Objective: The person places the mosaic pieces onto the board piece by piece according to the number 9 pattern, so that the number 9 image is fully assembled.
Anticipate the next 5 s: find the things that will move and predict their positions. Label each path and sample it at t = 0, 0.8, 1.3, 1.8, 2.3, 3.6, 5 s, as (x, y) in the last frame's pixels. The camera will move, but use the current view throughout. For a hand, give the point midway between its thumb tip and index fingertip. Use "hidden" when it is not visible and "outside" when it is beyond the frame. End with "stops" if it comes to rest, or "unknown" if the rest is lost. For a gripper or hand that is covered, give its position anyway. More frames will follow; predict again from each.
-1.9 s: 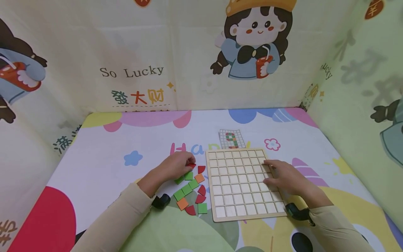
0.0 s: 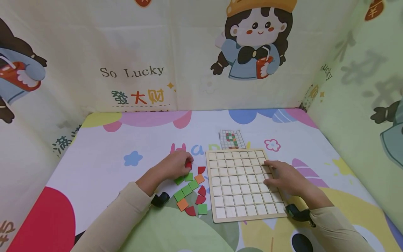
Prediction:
red quarter-circle tile: (189, 165) (194, 162) (192, 163) (197, 159) (208, 156) (226, 159) (227, 162)
left hand: (191, 168) (195, 164) (194, 165) (199, 161) (210, 158) (229, 160) (226, 163)

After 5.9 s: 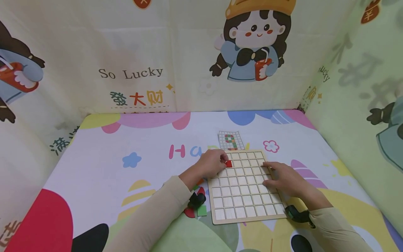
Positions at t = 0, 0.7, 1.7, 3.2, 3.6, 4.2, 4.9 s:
left hand: (227, 165) (229, 165) (229, 166) (202, 163) (203, 166) stops

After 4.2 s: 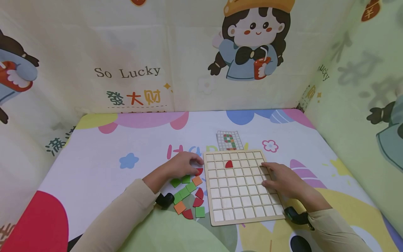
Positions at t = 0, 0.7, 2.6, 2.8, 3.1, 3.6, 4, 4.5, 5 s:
left hand: (201, 170) (201, 168) (192, 169) (191, 171) (189, 175) stops

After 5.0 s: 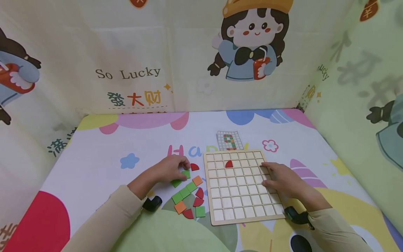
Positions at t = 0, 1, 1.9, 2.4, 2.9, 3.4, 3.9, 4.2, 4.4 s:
green square tile: (186, 174) (186, 172) (189, 168) (201, 165) (217, 162) (226, 159) (231, 157) (234, 157) (236, 158)
left hand: (187, 176) (187, 174) (190, 171) (202, 167) (218, 164) (227, 161) (233, 157) (236, 158) (237, 159)

